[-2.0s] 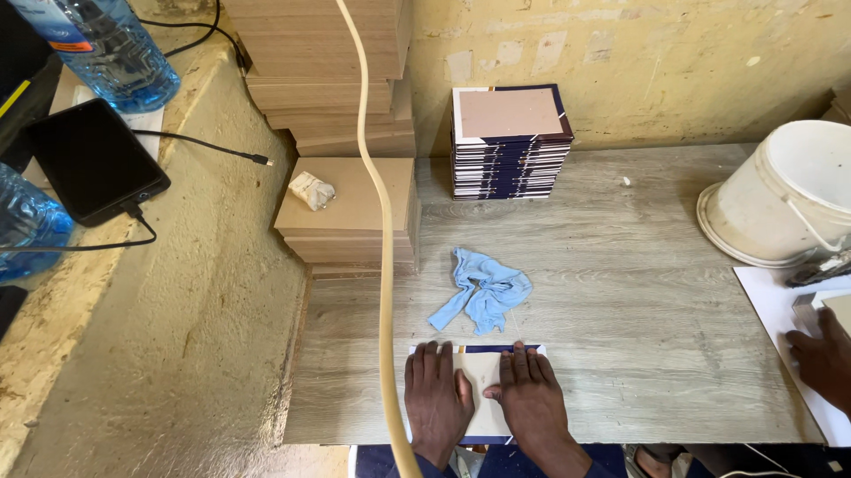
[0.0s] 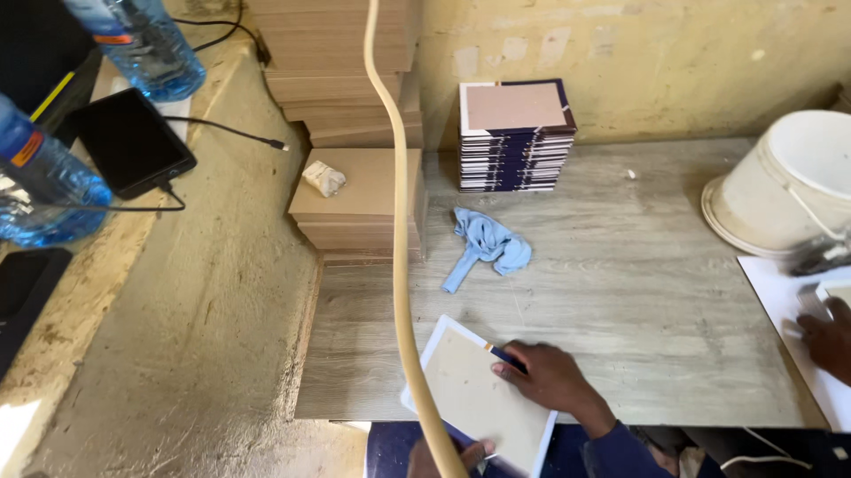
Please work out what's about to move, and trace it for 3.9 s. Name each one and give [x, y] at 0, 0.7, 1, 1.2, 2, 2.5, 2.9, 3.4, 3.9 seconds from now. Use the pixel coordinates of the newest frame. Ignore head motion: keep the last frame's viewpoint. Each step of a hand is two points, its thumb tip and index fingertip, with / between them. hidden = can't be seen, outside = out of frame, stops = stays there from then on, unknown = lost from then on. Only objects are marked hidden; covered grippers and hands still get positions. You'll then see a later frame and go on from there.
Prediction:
board wrapped in navy and white printed cover paper: [479, 398] [489, 414] [505, 409] [493, 408] [501, 404] [491, 395] [499, 394] [503, 397] [492, 421]
right hand: [498, 378]/[513, 381] [524, 362]/[514, 356] [536, 357]/[543, 342] [533, 354]/[539, 347] [552, 355]/[539, 349] [545, 350]/[536, 343] [558, 348]/[549, 342] [562, 352]/[553, 349] [549, 381]/[542, 399]

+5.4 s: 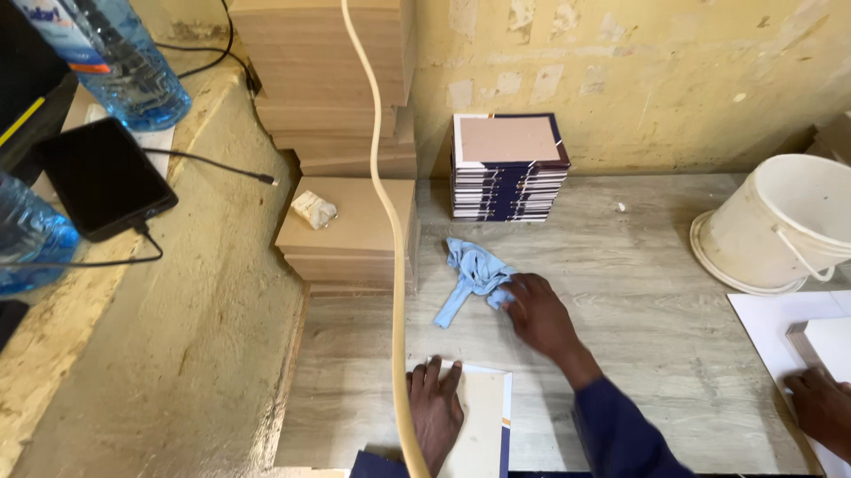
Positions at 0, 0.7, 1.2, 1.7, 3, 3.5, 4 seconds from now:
board wrapped in navy and white printed cover paper: [468, 428] [469, 432] [466, 440] [494, 467] [478, 452] [476, 440] [484, 445]
light blue cloth: [480, 274] [454, 308] [439, 303] [427, 299] stops
left hand: [451, 400]/[458, 373] [454, 406]/[456, 377] [469, 427]/[468, 420] outside [426, 413]/[426, 405] [427, 404]/[418, 404] [430, 404]/[439, 408]
right hand: [500, 318]/[497, 301] [472, 387]/[483, 385] [431, 378]/[437, 374] [501, 451]/[506, 427] [522, 398]/[512, 402] [531, 394]/[521, 406] [540, 388]/[530, 394]

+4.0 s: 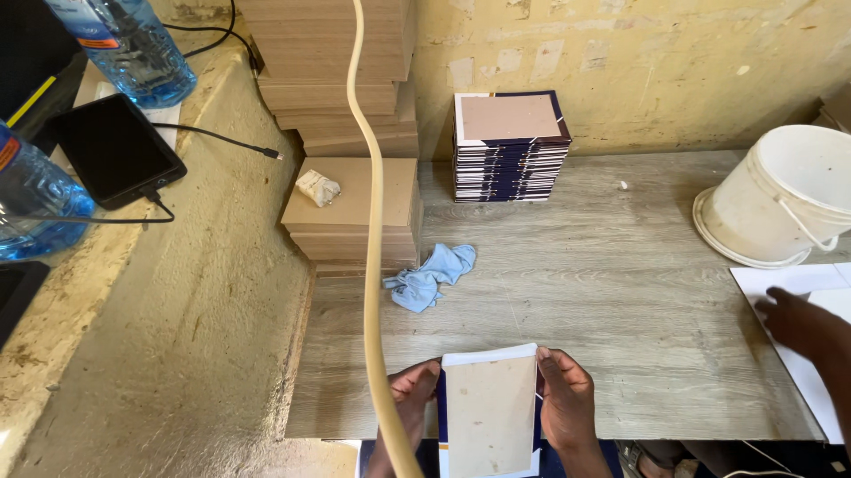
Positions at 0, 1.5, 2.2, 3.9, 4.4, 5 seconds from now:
board wrapped in navy and white printed cover paper: [489, 414] [464, 390] [463, 400] [511, 420] [509, 424] [459, 349]
light blue cloth: [431, 276] [431, 276] [451, 310] [424, 289] stops
left hand: [436, 376]/[445, 379] [462, 364]/[465, 337] [453, 366]/[457, 352] [508, 397]/[500, 363] [486, 365]/[497, 375] [370, 341]/[379, 336]
right hand: [544, 360]/[534, 366] [471, 321]/[465, 313] [496, 359]/[499, 362] [814, 369]/[805, 369] [558, 419]/[542, 394] [569, 408]/[523, 383]

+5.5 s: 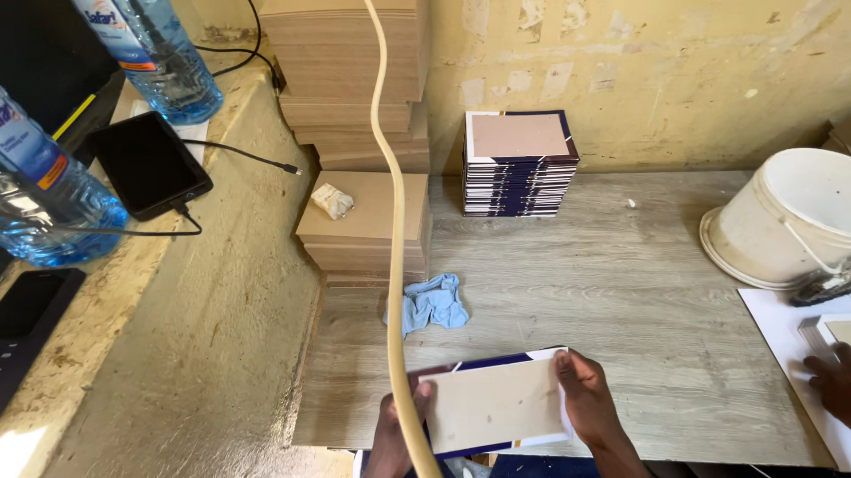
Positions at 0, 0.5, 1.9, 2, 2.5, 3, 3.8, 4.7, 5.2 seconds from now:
board wrapped in navy and white printed cover paper: [489, 404] [492, 392] [487, 355] [498, 360] [484, 413] [495, 450] [485, 349] [532, 115] [519, 133]
left hand: [429, 391]/[445, 378] [411, 395]/[427, 386] [459, 413]/[460, 417] [463, 417]/[465, 406] [424, 396]/[434, 380] [465, 411]/[470, 415] [445, 417]/[451, 402] [468, 319]/[467, 315] [502, 241]/[506, 242]
right hand: [559, 363]/[567, 390] [579, 395]/[553, 388] [529, 420]/[516, 395] [528, 415]/[522, 397] [526, 431]/[507, 425] [542, 424]/[524, 429] [543, 429]/[514, 406] [550, 133]/[533, 125] [517, 168]/[492, 151]

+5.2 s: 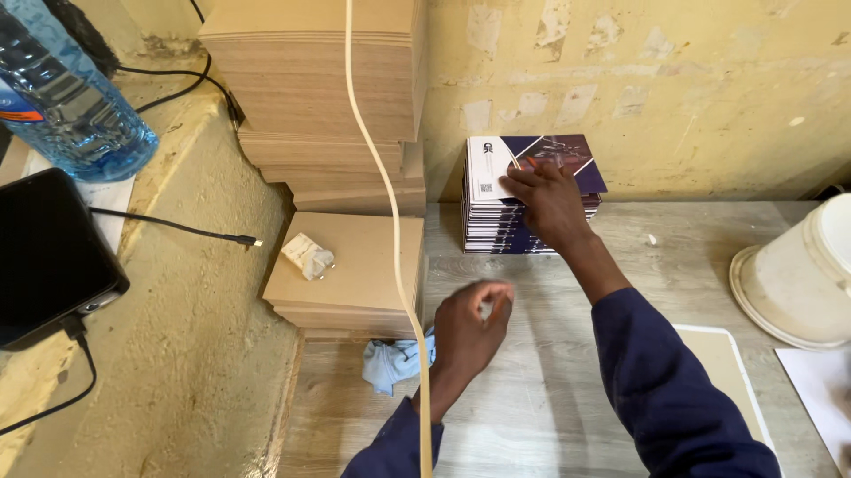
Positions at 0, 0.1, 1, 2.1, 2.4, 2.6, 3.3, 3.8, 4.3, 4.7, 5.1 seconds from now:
board wrapped in navy and white printed cover paper: [711, 385] [711, 385] [725, 412] [493, 467] [488, 470] [493, 477] [497, 477] [501, 477] [497, 476] outside outside
light blue cloth: [398, 361] [398, 361] [398, 361] [398, 361] [398, 361] [398, 361] [410, 359] [448, 379] [452, 385] [384, 387] [387, 384]
left hand: [513, 307]/[517, 307] [524, 299]/[526, 305] [705, 474]/outside [460, 427]/[440, 400] [464, 454]/[463, 418] [478, 444]/[468, 406] [472, 443]/[473, 408] [473, 444]/[473, 421] [471, 450]/[472, 438] [484, 472]/[474, 464] outside
right hand: [531, 208]/[503, 187] [532, 209]/[507, 195] outside/[787, 476] [503, 420]/[513, 399] [470, 425]/[475, 409] [482, 446]/[477, 425] [440, 382]/[434, 378] [496, 425]/[500, 434] [502, 413]/[499, 421] [415, 414]/[413, 398] [558, 473]/[557, 446]

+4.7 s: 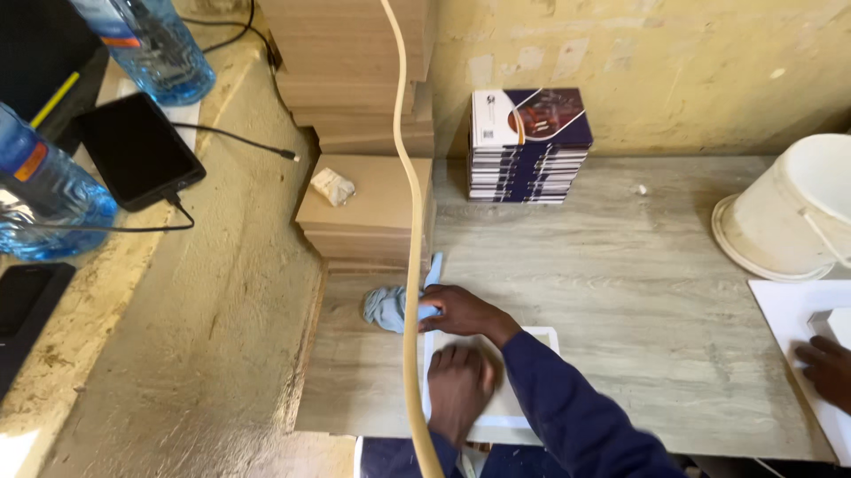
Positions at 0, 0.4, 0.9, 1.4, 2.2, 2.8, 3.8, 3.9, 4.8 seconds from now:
board wrapped in navy and white printed cover paper: [495, 377] [491, 414] [509, 403] [494, 373] [491, 377] [495, 376] [492, 368] [505, 412] [504, 420]
light blue cloth: [400, 304] [404, 295] [404, 295] [404, 295] [404, 295] [443, 307] [414, 288] stops
left hand: [488, 381]/[479, 376] [489, 453]/[468, 424] [454, 387]/[439, 369] [452, 349]/[451, 338] [469, 370]/[464, 335] [469, 370]/[473, 333] unknown
right hand: [427, 331]/[425, 318] [549, 363]/[550, 346] [539, 380]/[548, 382] [466, 358]/[474, 336] [487, 376]/[509, 340] [488, 336]/[484, 336] [469, 328]/[479, 299] [500, 359]/[522, 363] [542, 368]/[546, 357]

